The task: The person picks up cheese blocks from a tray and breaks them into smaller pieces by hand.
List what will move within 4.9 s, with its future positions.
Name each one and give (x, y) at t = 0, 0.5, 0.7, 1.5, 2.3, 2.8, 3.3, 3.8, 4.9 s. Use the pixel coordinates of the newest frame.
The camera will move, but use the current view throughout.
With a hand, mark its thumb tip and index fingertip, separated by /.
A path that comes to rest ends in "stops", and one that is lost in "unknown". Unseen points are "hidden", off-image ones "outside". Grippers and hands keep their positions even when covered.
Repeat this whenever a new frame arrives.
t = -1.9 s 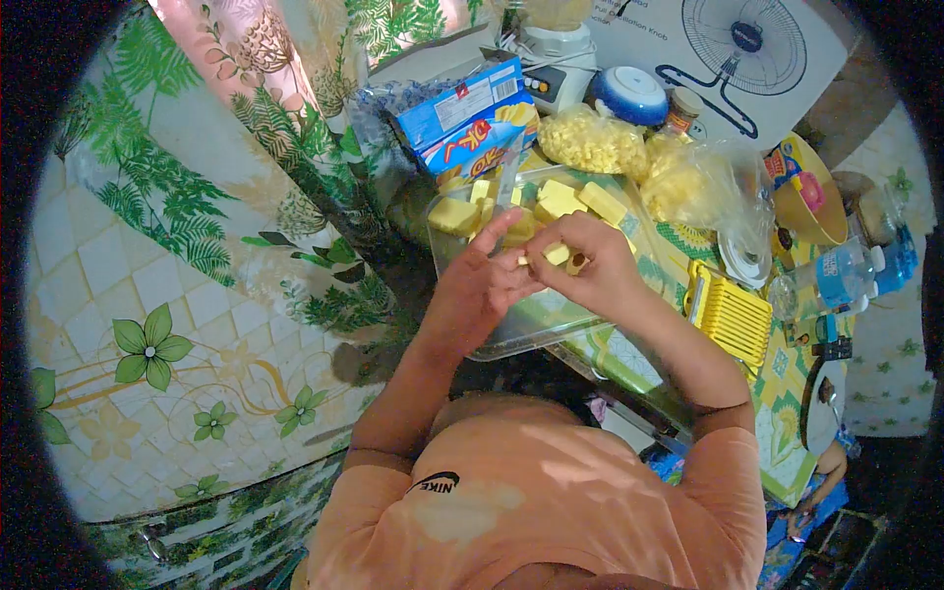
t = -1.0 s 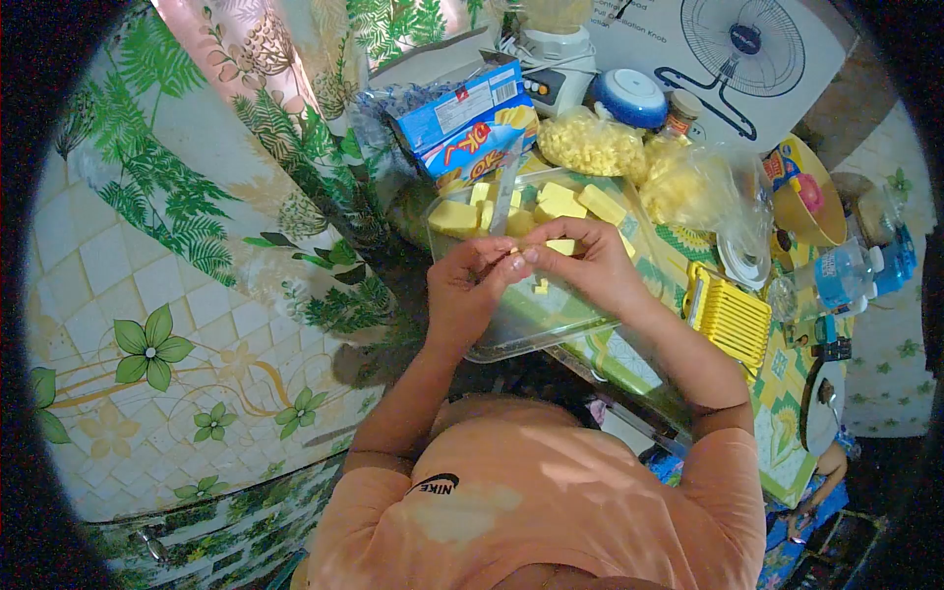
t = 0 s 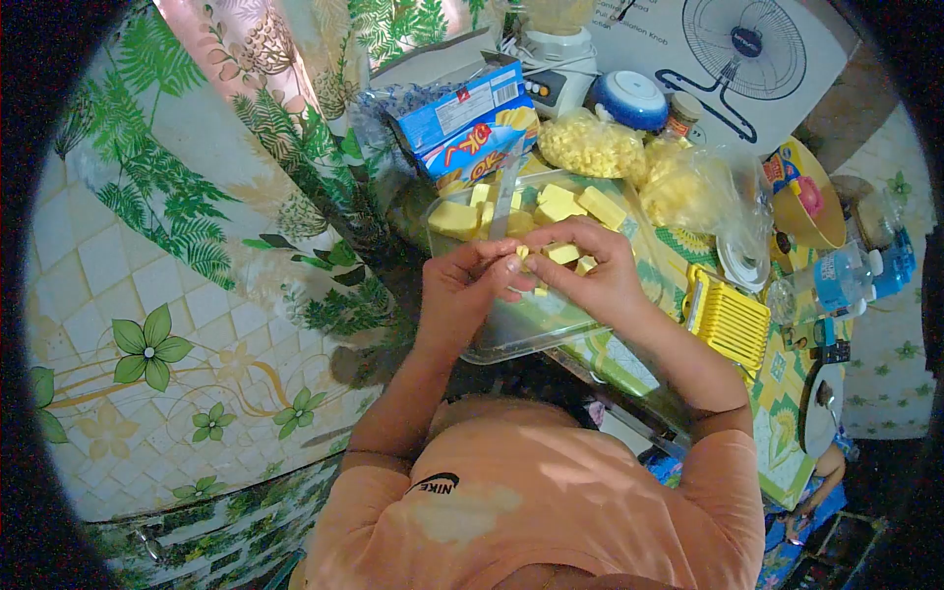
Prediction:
small yellow cheese piece: (524, 254) (520, 261) (522, 264) (531, 252) (529, 252) (535, 252) (524, 247) (524, 254) (495, 256)
left hand: (510, 260)/(517, 248) (511, 270)/(523, 270) (505, 268)/(520, 269) (496, 250)/(508, 255) (504, 261)/(506, 239) (518, 272)/(504, 233) (512, 264)/(513, 243) (520, 272)/(519, 252) (490, 266)/(503, 263)
right hand: (535, 261)/(531, 240) (535, 278)/(526, 254) (532, 282)/(519, 255) (543, 242)/(523, 228) (538, 260)/(526, 237) (534, 263)/(527, 251) (538, 250)/(527, 244) (539, 254)/(532, 247) (529, 274)/(523, 255)

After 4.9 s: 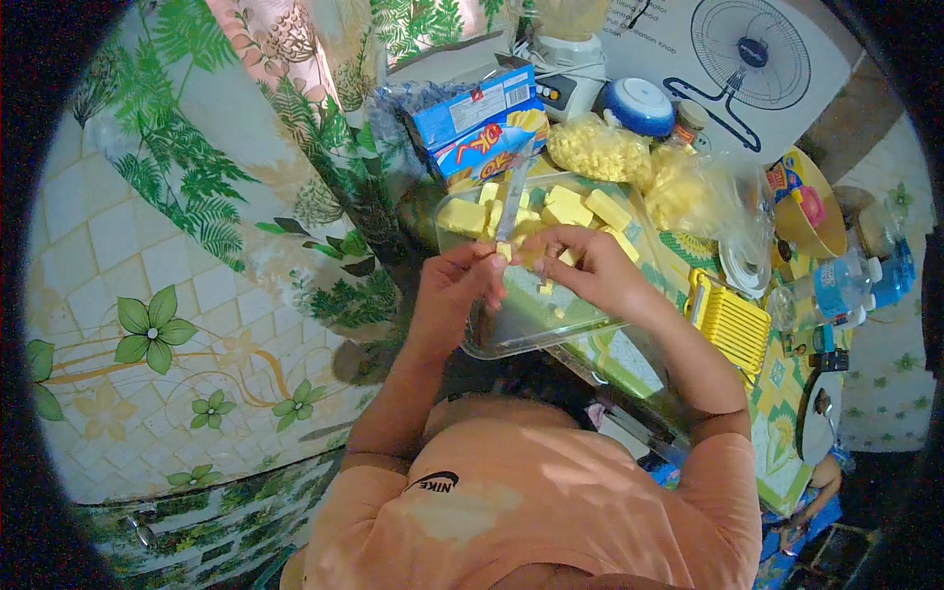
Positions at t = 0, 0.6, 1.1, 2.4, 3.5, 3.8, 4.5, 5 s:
small yellow cheese piece: (504, 251) (528, 268) (522, 285) (519, 276) (490, 256) (484, 261) (489, 259) hidden
left hand: (499, 259)/(511, 258) (517, 279)/(525, 294) (514, 296)/(525, 296) (509, 283)/(521, 283) (501, 268)/(501, 255) (495, 274)/(484, 264) (498, 268)/(494, 266) (630, 188)/(619, 169)
right hand: (536, 269)/(531, 252) (540, 277)/(525, 255) (535, 295)/(514, 268) (532, 298)/(515, 262) (542, 304)/(534, 267) (547, 312)/(518, 280) (566, 304)/(563, 292) (608, 301)/(592, 285)

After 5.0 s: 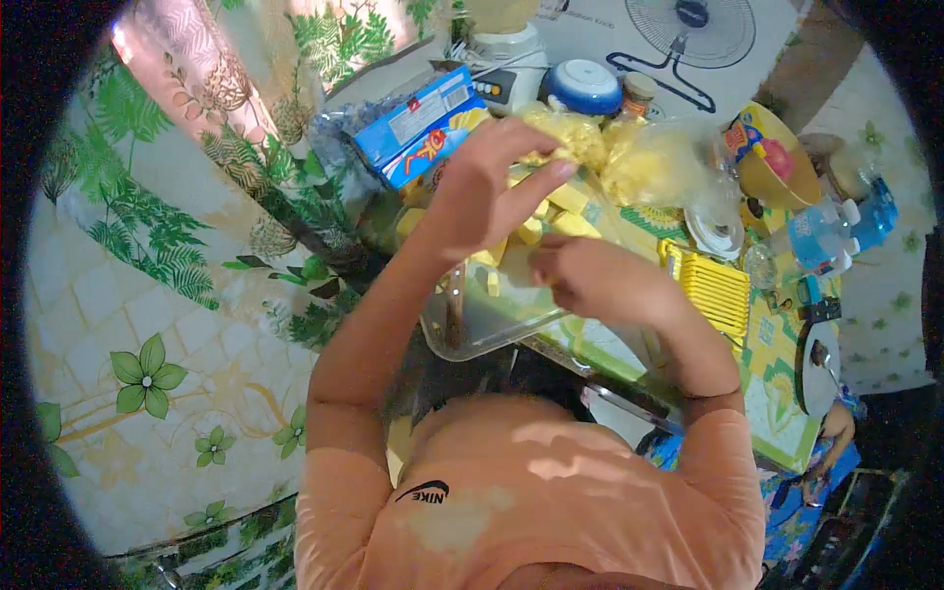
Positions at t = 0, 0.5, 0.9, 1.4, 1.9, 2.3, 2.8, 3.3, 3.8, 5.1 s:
clear plastic bag of cheese cubes: (667, 165) (659, 175) (639, 148) (612, 170) (625, 170) stops
yellow cheese strip: (494, 282) (494, 282) (494, 282) (494, 282) (496, 269) (492, 251) (492, 259) (490, 256) stops
left hand: (563, 171)/(551, 154) (662, 154)/(656, 136) (589, 144)/(611, 115) (555, 197)/(576, 140) (451, 247)/(452, 219) (473, 272)/(478, 262) (467, 269)/(476, 276) (466, 265)/(479, 269) (466, 263)/(484, 260) (448, 263)/(458, 261)
right hand: (566, 286)/(547, 273) (698, 151)/(680, 128) (669, 170)/(670, 119) (619, 218)/(611, 162) (502, 287)/(489, 263) (501, 266)/(496, 244) (501, 273)/(491, 241) (496, 260)/(485, 240) (489, 266)/(481, 245) (497, 260)/(486, 251)

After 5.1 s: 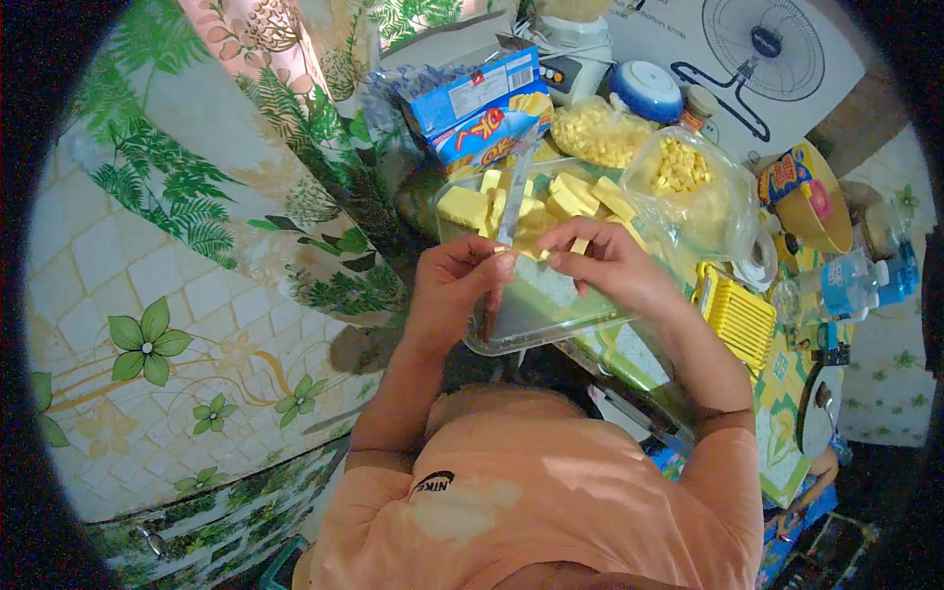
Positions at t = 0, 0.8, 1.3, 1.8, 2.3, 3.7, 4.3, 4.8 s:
left hand: (502, 257)/(511, 256) (526, 265)/(520, 245) (529, 266)/(520, 233) (541, 277)/(531, 245) (524, 269)/(525, 258) (528, 271)/(533, 257) (535, 277)/(535, 256) (530, 279)/(536, 267)

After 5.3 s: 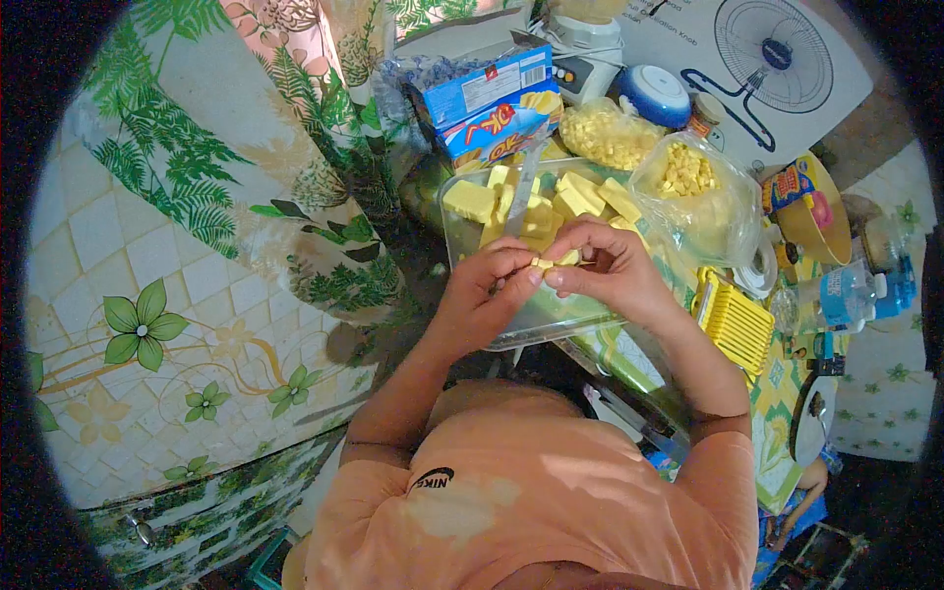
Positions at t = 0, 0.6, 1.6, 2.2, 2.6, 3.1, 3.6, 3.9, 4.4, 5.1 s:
yellow cheese strip: (550, 261) (549, 264) (545, 260) (543, 262) (542, 266) (543, 268) (538, 274) (543, 273) (491, 233) (509, 253)
left hand: (536, 277)/(543, 267) (531, 267)/(541, 273) (533, 258)/(540, 267) (535, 267)/(547, 268) (535, 276)/(547, 280) (528, 277)/(537, 283) (529, 280)/(533, 287) (531, 276)/(538, 282) (489, 239)/(501, 237) (500, 253)/(520, 255)

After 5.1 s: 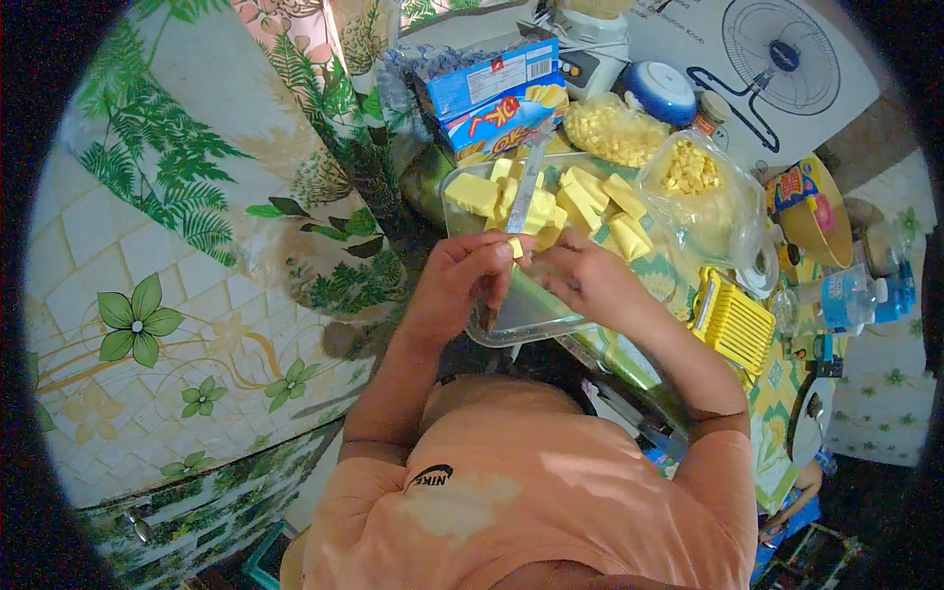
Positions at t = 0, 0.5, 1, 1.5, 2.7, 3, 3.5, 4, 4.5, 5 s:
clear plastic bag of cheese cubes: (699, 193) (699, 193) (699, 193) (699, 193) (686, 193) (696, 201) (712, 207) (719, 195) stops
yellow cheese strip: (513, 248) (519, 260) (506, 247) (507, 243) (529, 253) (569, 252) hidden hidden hidden hidden
short yellow cheese chunk: hidden hidden hidden hidden hidden hidden hidden (651, 208) (600, 234) (593, 225)
left hand: (505, 249)/(525, 250) (513, 269)/(518, 259) (496, 250)/(515, 252) (498, 246)/(516, 249) (523, 266)/(532, 259) (567, 263)/(568, 257) (680, 208)/(681, 189) (622, 208)/(622, 189) (590, 249)/(582, 225) (562, 227)/(575, 231)
right hand: (549, 283)/(545, 263) (541, 282)/(527, 265) (556, 277)/(555, 263) (563, 293)/(562, 264) (695, 199)/(693, 171) (720, 184)/(720, 163) (723, 184)/(727, 176) (662, 195)/(644, 195) (610, 253)/(597, 211) (600, 248)/(593, 212)

